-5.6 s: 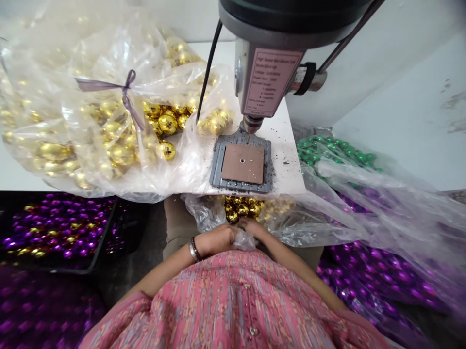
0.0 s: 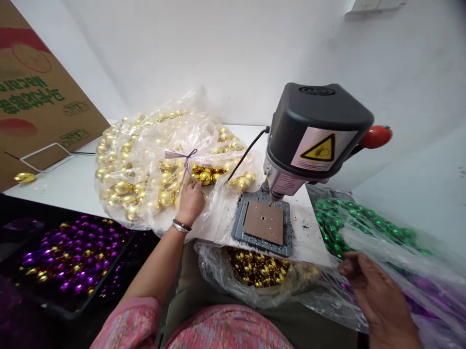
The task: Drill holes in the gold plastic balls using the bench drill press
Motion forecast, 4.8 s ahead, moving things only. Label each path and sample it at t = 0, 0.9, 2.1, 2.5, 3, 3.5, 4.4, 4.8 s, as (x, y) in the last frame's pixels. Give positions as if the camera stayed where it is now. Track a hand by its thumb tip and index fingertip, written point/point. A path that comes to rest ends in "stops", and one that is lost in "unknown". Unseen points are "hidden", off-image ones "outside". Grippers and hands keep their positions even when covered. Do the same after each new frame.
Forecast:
drill press lever with red knob: (375, 137) (375, 137) (375, 137) (375, 137) (374, 132) (379, 163) (343, 228) (337, 228)
gold plastic ball: hidden (262, 245) (259, 212) (263, 212) (266, 213) stops
left hand: (205, 192)/(208, 190) (267, 257)/(267, 227) (266, 219)/(266, 203) (270, 222)/(269, 202) stops
right hand: (358, 255)/(345, 257) (260, 255)/(262, 225) (291, 234)/(285, 227) (330, 216)/(320, 211) (403, 95)/(376, 131) (384, 132)/(364, 155) (328, 217)/(325, 213) (323, 219)/(324, 214)

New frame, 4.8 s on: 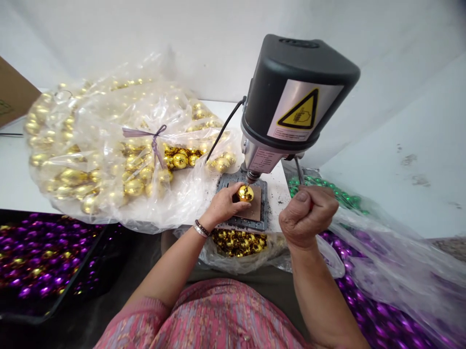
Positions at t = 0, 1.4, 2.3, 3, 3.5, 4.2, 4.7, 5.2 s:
drill press lever with red knob: (306, 202) (334, 165) (337, 165) (334, 167) (315, 198) (305, 201) (324, 180) (323, 182)
gold plastic ball: (180, 160) hidden (235, 192) (246, 193) (246, 193) (245, 194) (231, 236) hidden
left hand: (249, 204)/(247, 184) (187, 165)/(183, 154) (239, 196)/(238, 187) (249, 202)/(249, 186) (248, 203)/(249, 187) (249, 204)/(248, 187) (225, 216)/(228, 192) (165, 178)/(168, 168)
right hand: (294, 194)/(296, 190) (364, 144)/(326, 158) (358, 152)/(325, 157) (352, 155)/(324, 162) (302, 191)/(300, 189) (298, 194)/(297, 188) (341, 169)/(318, 173) (335, 174)/(315, 174)

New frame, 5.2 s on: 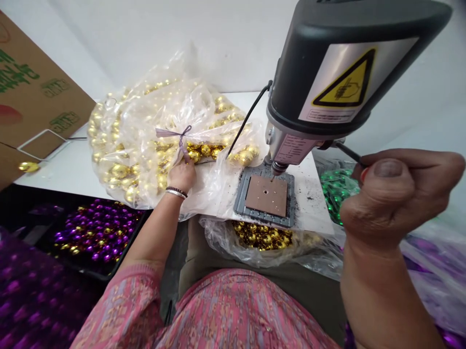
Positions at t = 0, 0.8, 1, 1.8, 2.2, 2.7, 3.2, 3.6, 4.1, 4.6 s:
drill press lever with red knob: (370, 174) (382, 179) (383, 178) (388, 179) (391, 176) (400, 143) (361, 194) (336, 198) (395, 152) (383, 158)
gold plastic ball: hidden (238, 180) (246, 182) (266, 186) (269, 187) (268, 187) (269, 186) (269, 188) (261, 193) hidden
left hand: (190, 171)/(193, 162) (235, 174)/(239, 166) (250, 185)/(246, 171) (266, 195)/(267, 175) (272, 194)/(270, 179) (270, 193)/(269, 181) (270, 194)/(269, 181) (270, 194)/(269, 181) (261, 203)/(261, 186) (196, 164)/(201, 160)
right hand: (391, 162)/(360, 164) (368, 172)/(349, 165) (370, 171)/(350, 168) (377, 172)/(352, 169) (385, 167)/(357, 170) (404, 115)/(396, 148) (342, 183)/(337, 179) (324, 190)/(328, 182) (421, 124)/(378, 143) (410, 135)/(372, 148)

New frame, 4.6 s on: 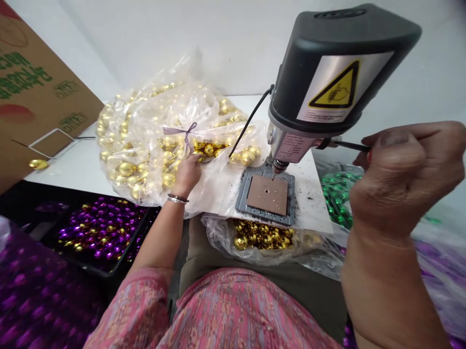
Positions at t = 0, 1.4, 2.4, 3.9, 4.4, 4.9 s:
drill press lever with red knob: (375, 155) (399, 154) (406, 75) (333, 196) (376, 156) (370, 164)
gold plastic ball: hidden (257, 184) (269, 186) (270, 186) (251, 223) hidden
left hand: (200, 163)/(204, 160) (260, 190)/(257, 175) (269, 195)/(271, 178) (273, 197)/(273, 180) (251, 238)/(260, 215) (198, 168)/(207, 163)
right hand: (396, 134)/(366, 146) (392, 137)/(368, 152) (434, 27)/(415, 62) (325, 188)/(318, 180) (392, 140)/(358, 149) (383, 146)/(357, 156)

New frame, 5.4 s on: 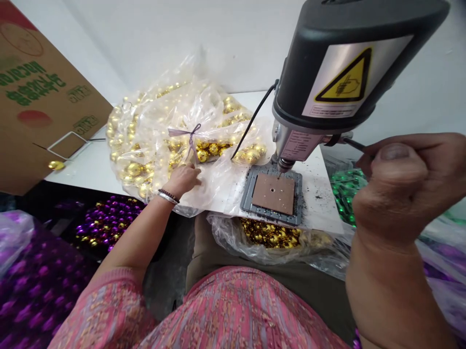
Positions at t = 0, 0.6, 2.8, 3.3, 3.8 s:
large ribbon-tied bag of gold balls: (183, 142) (184, 142) hidden (176, 127) (190, 137)
drill press lever with red knob: (382, 160) (398, 165) (379, 179) (381, 180) hidden
left hand: (197, 179)/(198, 176) (202, 162)/(206, 151) unknown
right hand: (388, 151)/(364, 157) (382, 154)/(357, 156) (365, 174)/(349, 168) (362, 175)/(348, 170) unknown

